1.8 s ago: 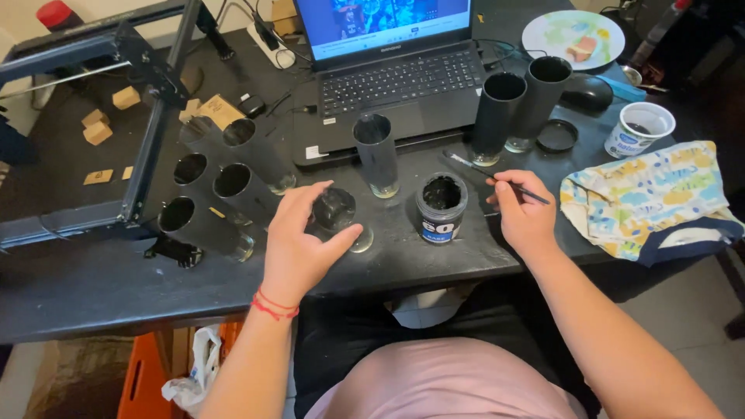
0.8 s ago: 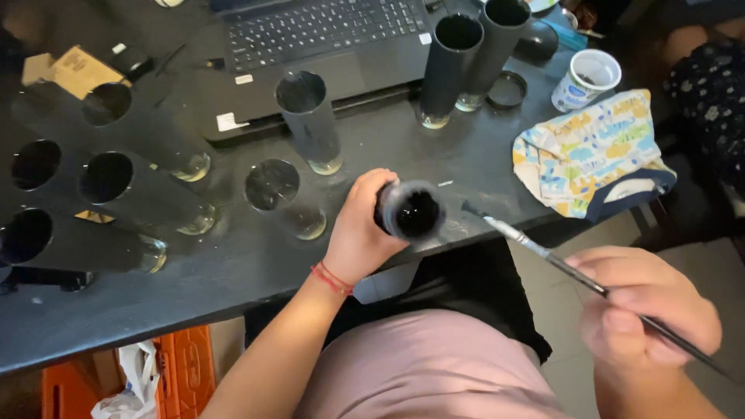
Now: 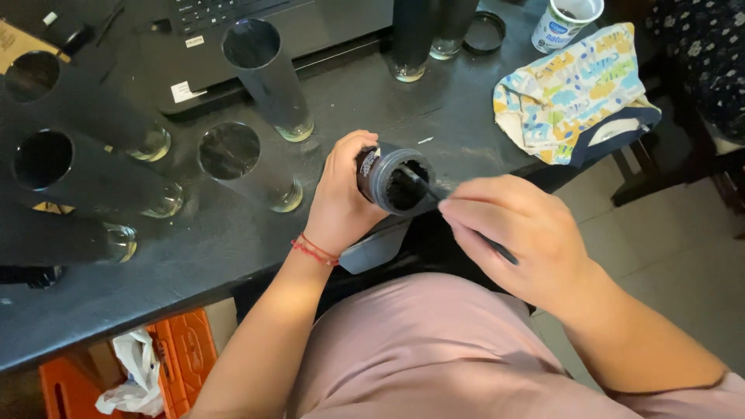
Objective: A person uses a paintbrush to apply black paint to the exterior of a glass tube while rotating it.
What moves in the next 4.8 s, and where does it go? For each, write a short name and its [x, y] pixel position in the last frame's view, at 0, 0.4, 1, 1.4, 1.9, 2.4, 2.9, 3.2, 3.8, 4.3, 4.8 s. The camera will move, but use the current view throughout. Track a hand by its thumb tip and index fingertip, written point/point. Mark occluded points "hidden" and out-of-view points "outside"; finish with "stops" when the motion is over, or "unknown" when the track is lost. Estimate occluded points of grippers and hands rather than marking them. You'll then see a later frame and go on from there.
tall glass with dark paint: [253, 169] [253, 169] [253, 169] [253, 169] [253, 169] [235, 186] [262, 281] [259, 288] [265, 276] [252, 321] [271, 284]
black-handled paintbrush: [456, 212] [442, 207] [489, 187] [521, 177] [536, 160] [533, 199] [450, 287] [416, 304] [427, 342] [399, 324] [477, 289]
open jar of black paint: [393, 179] [395, 182] [392, 173] [382, 154] [370, 158] stops
left hand: [400, 190]/[374, 144] [402, 192]/[375, 147] [399, 194]/[374, 137] [403, 189]/[361, 134] [297, 228]/[264, 218] [284, 228]/[262, 222] [304, 338]/[289, 288] [307, 340]/[290, 311] [308, 339]/[306, 310] [279, 400]/[322, 332] [316, 349]/[304, 311]
right hand: [457, 214]/[445, 208] [448, 203]/[429, 205] [492, 188]/[486, 187] [537, 180]/[540, 174] [580, 172]/[571, 164] [593, 211]/[590, 169] [471, 307]/[462, 280] [427, 314]/[417, 290] [460, 352]/[420, 323] [429, 339]/[411, 351] [529, 318]/[485, 290]

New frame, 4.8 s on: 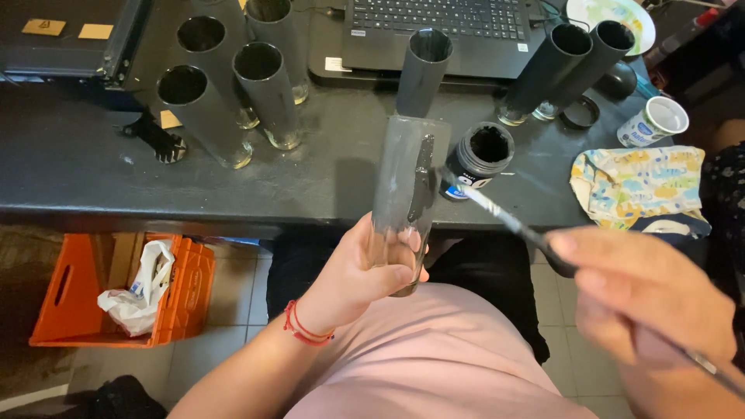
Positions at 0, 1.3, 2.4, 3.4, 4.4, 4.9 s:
tall glass with dark paint: [405, 205] [405, 197] [407, 204] [411, 217] [412, 231] [413, 224]
black-handled paintbrush: [570, 261] [566, 284] [568, 288] [588, 247] [572, 313] [565, 307]
left hand: [408, 273]/[407, 242] [409, 282]/[399, 239] [408, 285]/[414, 238] [403, 298]/[412, 263] [395, 311]/[426, 281] [391, 299]/[428, 273]
right hand: [604, 297]/[584, 257] [585, 303]/[576, 281] [593, 300]/[580, 273] [581, 257]/[579, 222] [597, 299]/[538, 292] [577, 328]/[566, 292]

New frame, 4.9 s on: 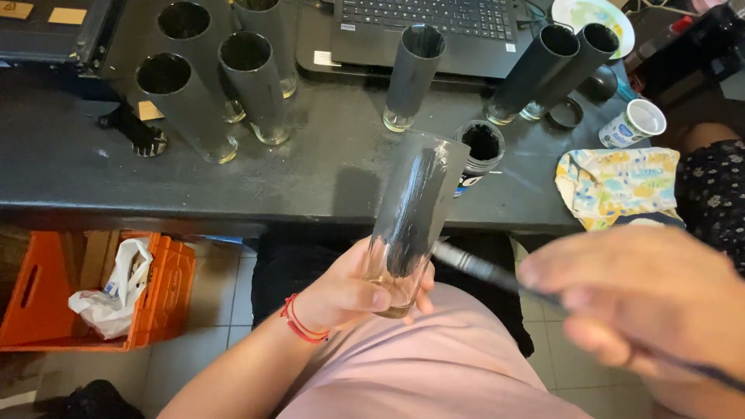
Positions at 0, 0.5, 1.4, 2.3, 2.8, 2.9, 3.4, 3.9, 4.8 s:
tall glass with dark paint: [413, 225] [413, 224] [406, 236] [411, 230] [408, 234] [401, 240] [409, 248] [407, 258] [411, 269]
black-handled paintbrush: [570, 310] [585, 261] [606, 241] [557, 332] [555, 332] [583, 271] [633, 220] [652, 200] [648, 250]
left hand: [391, 302]/[426, 274] [395, 302]/[424, 274] [382, 311]/[432, 272] [371, 305]/[435, 268] [362, 303]/[428, 268] [364, 307]/[429, 277] [360, 315]/[430, 286] [350, 327]/[423, 302] [356, 344]/[431, 310]
right hand: [584, 331]/[571, 295] [597, 284]/[612, 253] [625, 253]/[620, 227] [585, 354]/[561, 324] [572, 342]/[535, 311] [613, 281]/[631, 278] [705, 241]/[646, 217] outside/[717, 181] [716, 268]/[712, 250]

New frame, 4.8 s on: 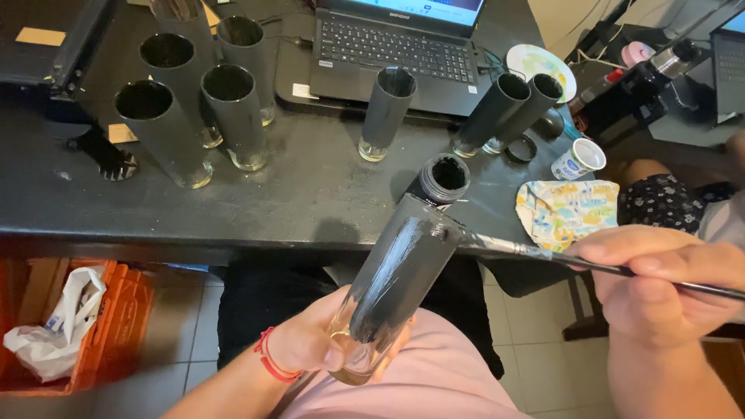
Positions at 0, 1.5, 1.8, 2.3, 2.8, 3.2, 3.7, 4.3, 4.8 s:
tall glass with dark paint: [391, 287] [398, 266] [395, 257] [390, 242] [386, 232] [388, 227] [388, 223] stops
black-handled paintbrush: [596, 265] [595, 284] [534, 327] [483, 350] [496, 360] [527, 323] [511, 323] [487, 319] [498, 332]
left hand: [340, 362]/[410, 328] [380, 345]/[391, 306] [377, 333]/[394, 287] [388, 319]/[386, 273] [385, 311]/[380, 270] [387, 306]/[381, 262] [387, 299]/[380, 261] [385, 289]/[368, 256] [382, 297]/[374, 267]
right hand: [650, 279]/[645, 264] [654, 293]/[631, 286] [552, 376]/[550, 346] [500, 375]/[509, 353] [505, 394]/[509, 368] [544, 339]/[531, 308] [501, 331]/[500, 310] [473, 328]/[473, 313] [500, 349]/[492, 323]

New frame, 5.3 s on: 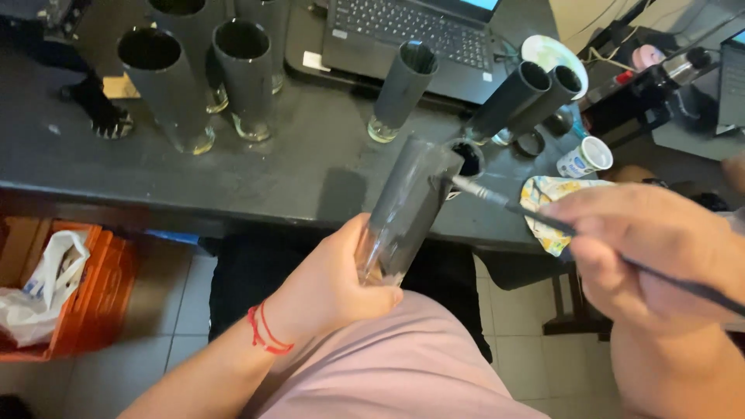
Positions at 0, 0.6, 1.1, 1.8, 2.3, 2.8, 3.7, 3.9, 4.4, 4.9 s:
tall glass with dark paint: [405, 215] [417, 235] [414, 233] [413, 227] [413, 231] [416, 241] [418, 244] [399, 252] [395, 253] [395, 241]
black-handled paintbrush: [576, 235] [603, 205] [620, 245] [627, 250] [625, 279] [624, 288] [588, 309] [618, 283] [623, 245] [513, 352]
left hand: [393, 290]/[392, 255] [396, 313]/[410, 261] [396, 312]/[389, 269] [390, 308]/[396, 266] [392, 310]/[401, 262] [394, 325]/[402, 282] [392, 332]/[407, 283] [354, 321]/[419, 287] [331, 313]/[420, 293] [329, 307]/[415, 281]
right hand: [591, 239]/[590, 237] [636, 217]/[641, 200] [635, 262]/[650, 246] [680, 276]/[688, 254] [699, 323]/[638, 272] [672, 322]/[669, 304] [621, 305]/[587, 287] outside/[658, 296] [715, 281]/[678, 268] [567, 374]/[531, 341]

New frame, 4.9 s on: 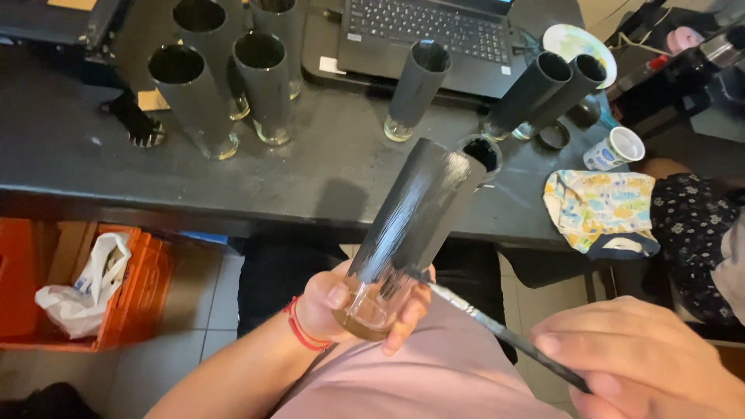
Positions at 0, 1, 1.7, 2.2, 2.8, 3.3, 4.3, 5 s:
tall glass with dark paint: [409, 239] [414, 226] [413, 221] [380, 225] [375, 178] [387, 204] [370, 206] [405, 212]
black-handled paintbrush: [530, 350] [546, 346] [560, 317] [661, 259] [594, 150] [536, 142] [516, 134] [648, 179]
left hand: [344, 303]/[429, 278] [365, 305]/[428, 265] [383, 305]/[412, 262] [382, 295]/[375, 269] [399, 249]/[391, 224] [404, 265]/[393, 236] [385, 271]/[380, 243] [395, 263]/[414, 238]
right hand: [587, 374]/[549, 340] [602, 355]/[556, 333] [674, 405]/[653, 349] [694, 265]/[682, 295] [577, 147]/[582, 142] [517, 145]/[519, 150] [506, 136]/[506, 144] [706, 169]/[697, 184]

